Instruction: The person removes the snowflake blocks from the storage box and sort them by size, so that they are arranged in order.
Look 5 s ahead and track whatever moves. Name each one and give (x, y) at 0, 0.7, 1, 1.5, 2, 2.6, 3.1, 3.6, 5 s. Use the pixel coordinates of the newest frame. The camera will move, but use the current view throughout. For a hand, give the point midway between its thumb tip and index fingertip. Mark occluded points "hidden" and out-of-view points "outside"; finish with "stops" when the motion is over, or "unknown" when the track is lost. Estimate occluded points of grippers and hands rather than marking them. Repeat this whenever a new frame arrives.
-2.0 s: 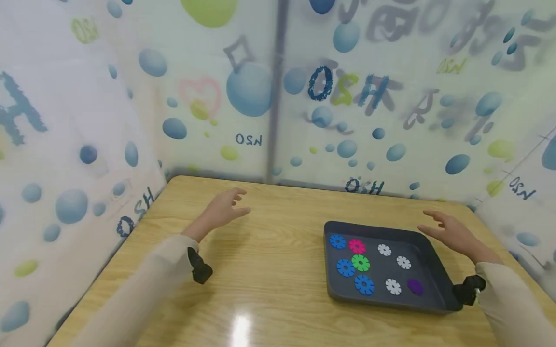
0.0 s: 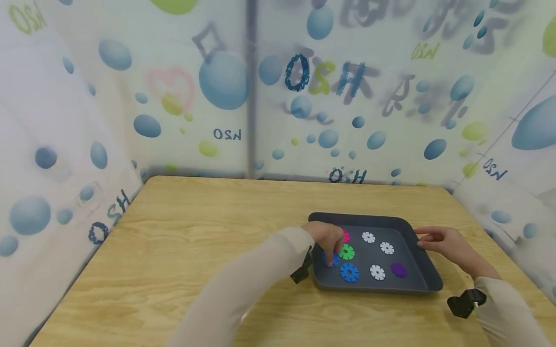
blue snowflake block: (332, 260) (329, 259) (326, 253) (301, 244) (297, 257) stops
left hand: (330, 259) (327, 258) (327, 251) (301, 240) (296, 254) (296, 256) (303, 243) (335, 240) (343, 248)

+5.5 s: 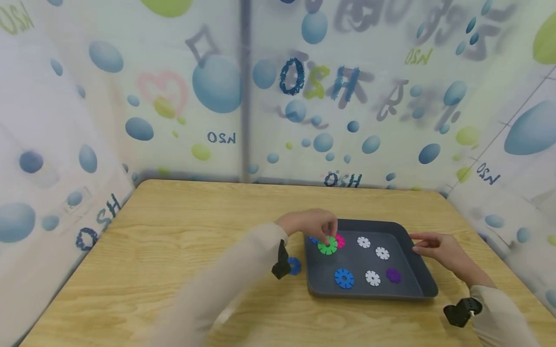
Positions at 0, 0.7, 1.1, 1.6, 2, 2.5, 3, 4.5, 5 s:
green snowflake block: (328, 245) (275, 262) (271, 266) stops
left hand: (326, 241) (273, 258) (268, 261) (270, 261) (270, 260) (302, 249) (334, 264) (339, 270) (336, 262)

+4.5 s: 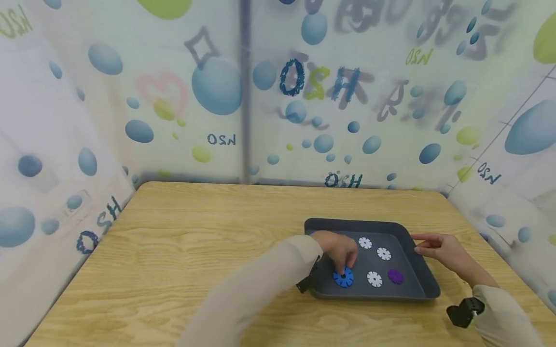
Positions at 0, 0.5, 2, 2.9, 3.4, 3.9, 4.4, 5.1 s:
blue snowflake block: (343, 277) (340, 271) (251, 267) stops
left hand: (341, 271) (337, 263) (247, 259) (248, 261) (263, 247) (312, 236) (336, 236) (336, 241)

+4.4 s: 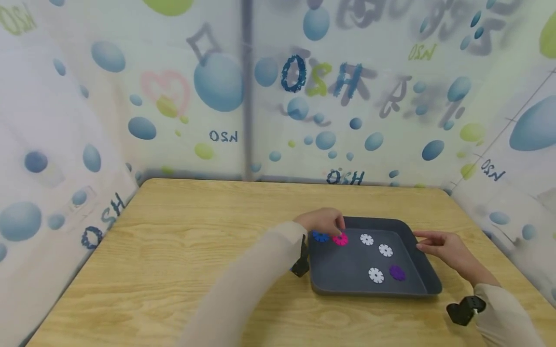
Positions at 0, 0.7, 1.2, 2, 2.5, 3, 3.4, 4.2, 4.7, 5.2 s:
pink snowflake block: (340, 239) (341, 239) (341, 240) (335, 238) (295, 228) (235, 254) (230, 265) stops
left hand: (337, 233) (337, 238) (335, 239) (333, 233) (293, 223) (233, 248) (227, 258) (230, 255) (260, 240) (303, 231)

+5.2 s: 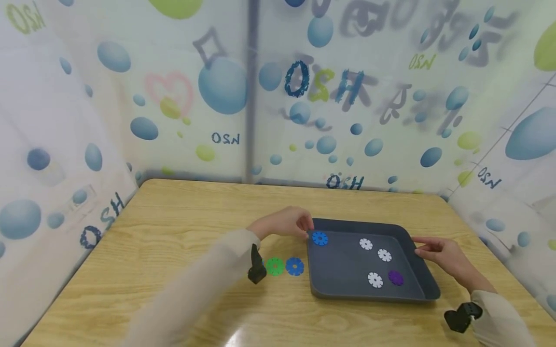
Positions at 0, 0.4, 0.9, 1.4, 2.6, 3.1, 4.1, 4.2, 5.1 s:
blue snowflake block: (320, 238) (320, 238) (320, 238) (322, 236) (320, 236) (285, 224) (211, 266) (211, 267) (213, 270)
left hand: (304, 234) (322, 233) (322, 235) (318, 237) (319, 233) (282, 221) (209, 260) stops

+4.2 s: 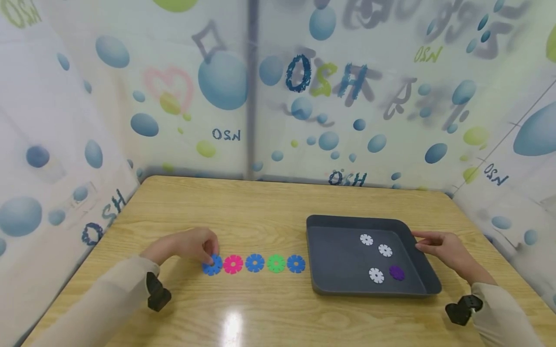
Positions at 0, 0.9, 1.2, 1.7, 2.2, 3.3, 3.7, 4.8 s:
white snowflake block: (376, 276) (376, 276) (376, 276) (376, 276) (376, 276) (378, 274) (376, 275) (300, 238)
left hand: (210, 259) (210, 261) (212, 257) (238, 243) (300, 235) (372, 270) (371, 273) (296, 236)

